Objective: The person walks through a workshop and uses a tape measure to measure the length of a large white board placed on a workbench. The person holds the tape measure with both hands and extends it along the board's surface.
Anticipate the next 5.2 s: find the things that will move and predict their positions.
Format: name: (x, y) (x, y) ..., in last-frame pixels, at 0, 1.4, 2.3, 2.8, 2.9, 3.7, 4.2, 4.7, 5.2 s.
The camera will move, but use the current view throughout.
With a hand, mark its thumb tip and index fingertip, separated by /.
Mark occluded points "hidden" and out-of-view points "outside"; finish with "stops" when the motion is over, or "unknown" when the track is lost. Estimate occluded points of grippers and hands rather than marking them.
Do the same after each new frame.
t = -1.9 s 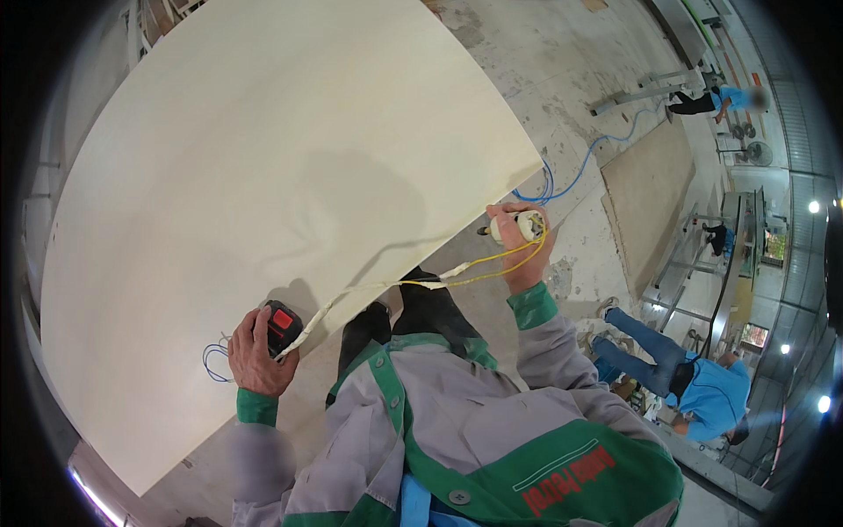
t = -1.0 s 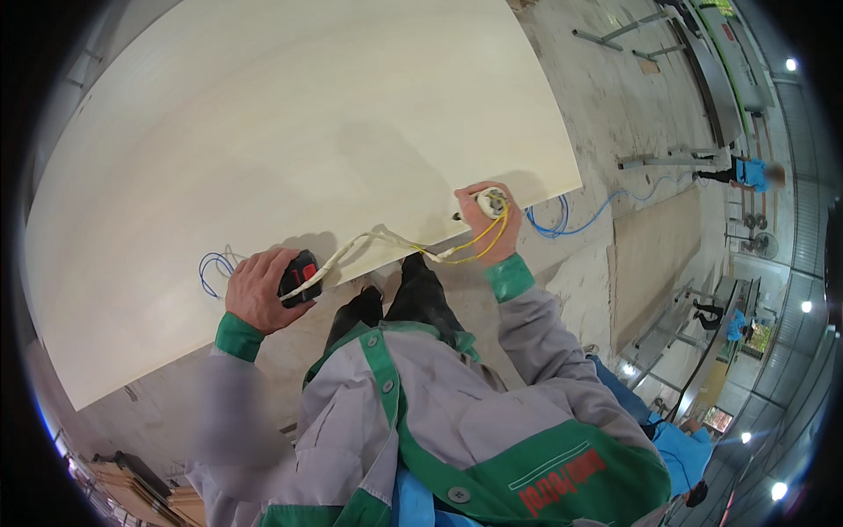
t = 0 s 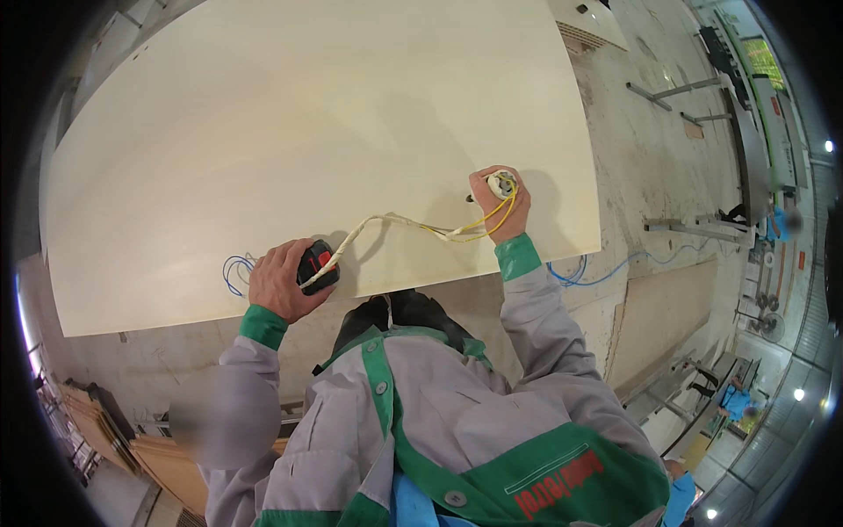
black and red battery pack: (315, 266) (311, 255) (303, 238) (301, 241) (301, 242) (304, 245) (305, 245) (305, 241) (296, 227)
white handheld motor tool with yellow wires: (497, 186) (491, 125) (478, 107) (495, 86) (481, 89) (485, 71) (499, 38) (491, 42) (509, 30)
left hand: (326, 286)/(310, 242) (326, 273)/(302, 231) (316, 255)/(289, 215) (315, 258)/(287, 218) (316, 259)/(287, 219) (319, 259)/(285, 221) (320, 257)/(285, 221) (320, 256)/(285, 220) (316, 236)/(276, 211)
right hand: (471, 176)/(479, 173) (467, 116)/(473, 116) (453, 97)/(462, 103) (470, 77)/(474, 83) (464, 75)/(468, 86) (462, 53)/(466, 64) (466, 33)/(474, 37) (460, 28)/(477, 25) (473, 27)/(486, 25)

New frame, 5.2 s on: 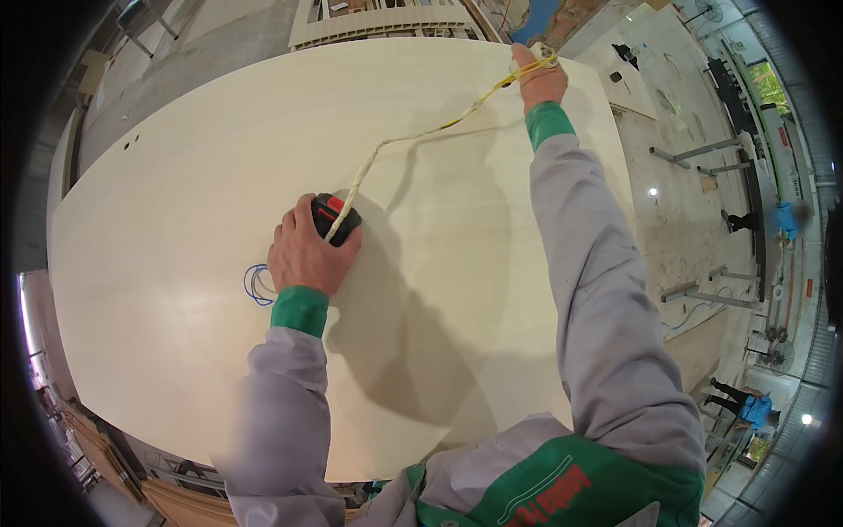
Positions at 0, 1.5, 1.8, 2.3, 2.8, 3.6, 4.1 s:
black and red battery pack: (332, 219) (337, 224) (335, 218) (327, 196) (269, 443) (253, 464) (253, 460)
white handheld motor tool with yellow wires: (537, 58) (516, 23) (569, 37) (598, 278) (481, 503) (406, 487) (402, 475)
left hand: (350, 231)/(313, 200) (355, 236)/(316, 203) (356, 233)/(317, 201) (349, 216)/(306, 177) (278, 453)/(262, 427) (261, 471)/(248, 452) (262, 468)/(248, 448)
right hand: (507, 54)/(517, 54) (499, 20)/(512, 19) (542, 25)/(553, 27) (576, 261)/(580, 261) (475, 494)/(479, 488) (383, 481)/(392, 475) (378, 466)/(387, 463)

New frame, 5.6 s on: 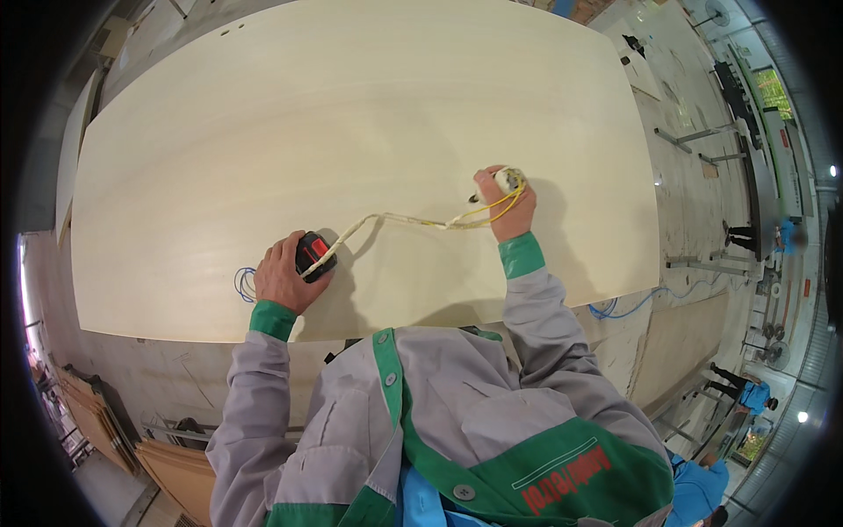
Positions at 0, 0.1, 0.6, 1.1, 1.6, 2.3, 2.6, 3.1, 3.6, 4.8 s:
white handheld motor tool with yellow wires: (502, 183) (507, 175) (480, 161) (486, 133) (473, 133) (469, 130) (462, 125) (472, 101) (464, 109) (463, 74)
right hand: (479, 173)/(484, 173) (474, 175)/(479, 174) (459, 147)/(466, 149) (464, 127)/(470, 132) (448, 125)/(456, 132) (446, 118)/(452, 126) (439, 115)/(450, 121) (445, 99)/(452, 107) (440, 95)/(451, 98) (441, 62)/(453, 59)

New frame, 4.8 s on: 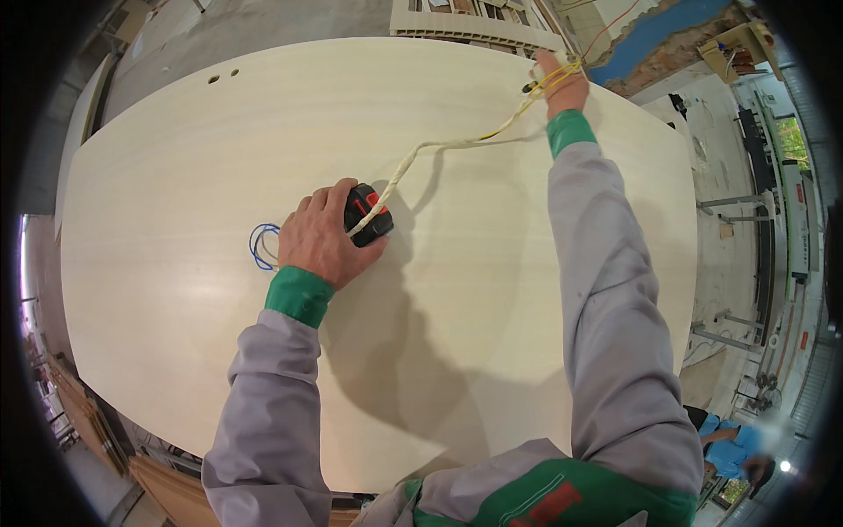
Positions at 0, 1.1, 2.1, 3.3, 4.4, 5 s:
black and red battery pack: (365, 215) (360, 212) (223, 441) (228, 430) (222, 399) (221, 402)
white handheld motor tool with yellow wires: (555, 70) (601, 66) (396, 498) (369, 429) (353, 384) (360, 363)
left hand: (374, 238)/(353, 187) (367, 231)/(344, 180) (228, 449)/(222, 426) (234, 443)/(225, 415) (232, 413)/(209, 380) (232, 416)/(210, 383)
right hand: (537, 51)/(544, 54) (572, 39)/(584, 42) (385, 487)/(394, 482) (343, 416)/(354, 414) (328, 372)/(340, 370) (329, 356)/(339, 352)

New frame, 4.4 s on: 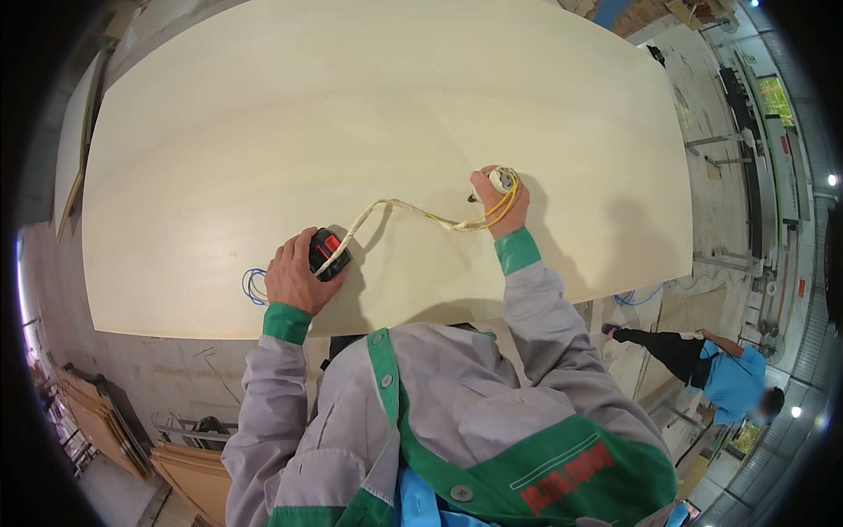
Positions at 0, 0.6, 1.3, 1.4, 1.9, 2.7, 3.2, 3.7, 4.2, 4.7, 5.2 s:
white handheld motor tool with yellow wires: (498, 182) (506, 158) (493, 147) (490, 154) (506, 140) (493, 138) (499, 122) (493, 113) (505, 98) (489, 94) (493, 56)
right hand: (475, 173)/(483, 174) (478, 155)/(481, 157) (471, 138)/(476, 143) (469, 140)/(475, 145) (479, 135)/(480, 139) (472, 126)/(477, 132) (471, 114)/(479, 122) (471, 98)/(483, 101) (476, 90)/(484, 89) (466, 79)/(481, 77) (461, 52)/(477, 50)

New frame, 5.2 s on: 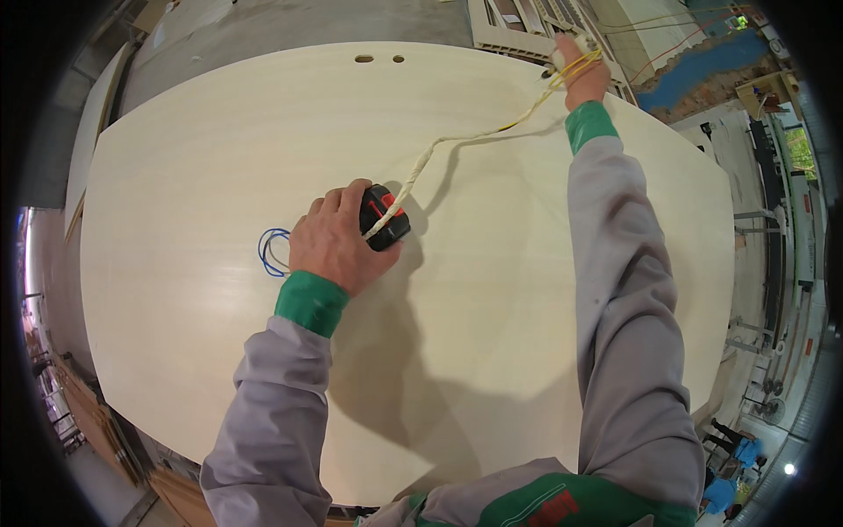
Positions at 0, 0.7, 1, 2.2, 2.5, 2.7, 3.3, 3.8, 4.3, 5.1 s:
black and red battery pack: (381, 217) (370, 206) (367, 194) (217, 429) (217, 426) stops
white handheld motor tool with yellow wires: (576, 51) (578, 47) (625, 183) (376, 499) (371, 475) (373, 482) (365, 454) (355, 430) (364, 442) (353, 418)
left hand: (387, 239)/(368, 190) (375, 231)/(355, 179) (377, 219)/(352, 165) (222, 437)/(214, 415) (224, 435)/(213, 412) (225, 436)/(210, 409) (227, 431)/(210, 400) stops
right hand: (548, 39)/(558, 45) (558, 29)/(565, 33) (611, 156)/(611, 157) (354, 484)/(366, 482) (351, 460)/(361, 459) (343, 464)/(354, 463) (331, 435)/(343, 435) (336, 419)/(349, 417) (337, 429)/(348, 426) (333, 406)/(345, 403)

